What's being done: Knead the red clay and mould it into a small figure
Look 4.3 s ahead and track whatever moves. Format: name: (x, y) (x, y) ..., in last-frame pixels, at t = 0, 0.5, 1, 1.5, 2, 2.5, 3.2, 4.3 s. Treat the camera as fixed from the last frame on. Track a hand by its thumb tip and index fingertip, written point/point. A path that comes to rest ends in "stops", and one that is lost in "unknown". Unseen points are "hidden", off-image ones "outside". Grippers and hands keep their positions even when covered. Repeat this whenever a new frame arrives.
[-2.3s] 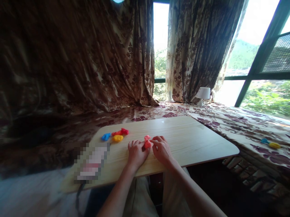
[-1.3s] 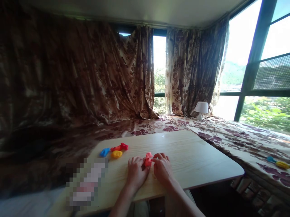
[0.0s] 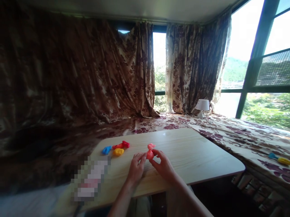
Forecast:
left hand: (146, 154)/(150, 155) (143, 152)/(148, 155) (146, 155)/(150, 152) (150, 157)/(152, 154) (149, 157)/(148, 153) (149, 159)/(149, 155) (148, 157)/(147, 152) (150, 158)/(150, 152)
right hand: (152, 160)/(150, 152) (151, 159)/(151, 153) (152, 159)/(152, 155) (153, 160)/(151, 156) (154, 160)/(149, 155) (159, 162)/(148, 154) (154, 161)/(147, 152) (150, 161)/(148, 156)

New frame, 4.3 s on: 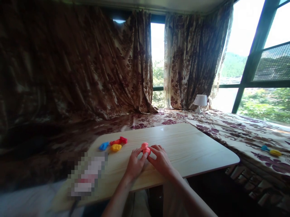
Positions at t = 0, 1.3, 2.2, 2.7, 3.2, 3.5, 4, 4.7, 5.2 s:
coral-red clay figure: (145, 149) (147, 152) (148, 153) (146, 155) stops
right hand: (148, 156)/(146, 151) (150, 153)/(146, 145) (149, 153)/(147, 147) (149, 153)/(145, 149) (149, 154)/(146, 148) (149, 152)/(146, 151) (150, 152)/(147, 150) (150, 151)/(147, 152) (149, 151)/(148, 148)

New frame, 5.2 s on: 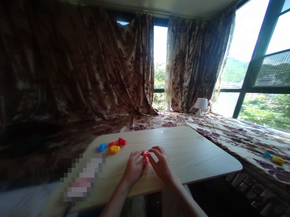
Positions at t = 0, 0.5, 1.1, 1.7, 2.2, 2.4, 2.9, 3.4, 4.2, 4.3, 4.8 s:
left hand: (145, 156)/(147, 150) (147, 157)/(147, 151) (146, 157)/(146, 151) (145, 155)/(147, 150) (144, 156)/(146, 149) (144, 157)/(146, 149) (145, 156)/(147, 150) (145, 156)/(145, 150) (146, 156)/(148, 155) stops

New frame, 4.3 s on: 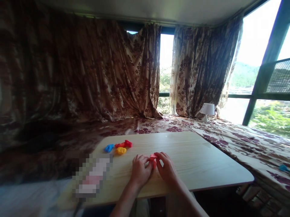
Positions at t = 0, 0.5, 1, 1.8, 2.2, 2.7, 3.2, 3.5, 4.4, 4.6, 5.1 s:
left hand: (153, 160)/(154, 161) (154, 163)/(154, 161) (153, 162)/(152, 160) (152, 162)/(152, 161) (152, 162)/(152, 161) (153, 165)/(154, 161) (153, 165)/(155, 161) (153, 164)/(155, 161) (152, 162)/(153, 159) (152, 162)/(153, 157) (151, 160)/(154, 152)

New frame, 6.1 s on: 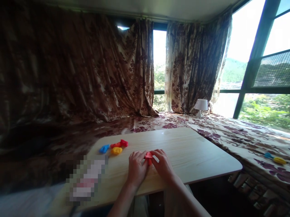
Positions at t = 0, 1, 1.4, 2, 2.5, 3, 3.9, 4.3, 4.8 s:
left hand: (147, 157)/(149, 151) (146, 157)/(147, 151) (147, 157)/(150, 152) (146, 159)/(148, 154) (149, 161)/(148, 156) (149, 160)/(149, 154) (148, 160)/(148, 157) stops

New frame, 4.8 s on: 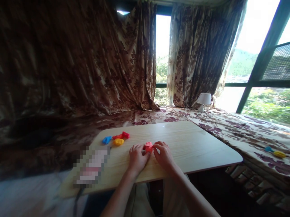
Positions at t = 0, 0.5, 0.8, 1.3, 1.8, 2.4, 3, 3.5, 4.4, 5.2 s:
left hand: (149, 151)/(148, 148) (149, 151)/(148, 147) (148, 149)/(148, 144) (149, 149)/(147, 143) (147, 149)/(146, 142) (148, 150)/(148, 142) (148, 151)/(148, 143) (149, 150)/(147, 142) (149, 152)/(149, 146) (148, 151)/(149, 147)

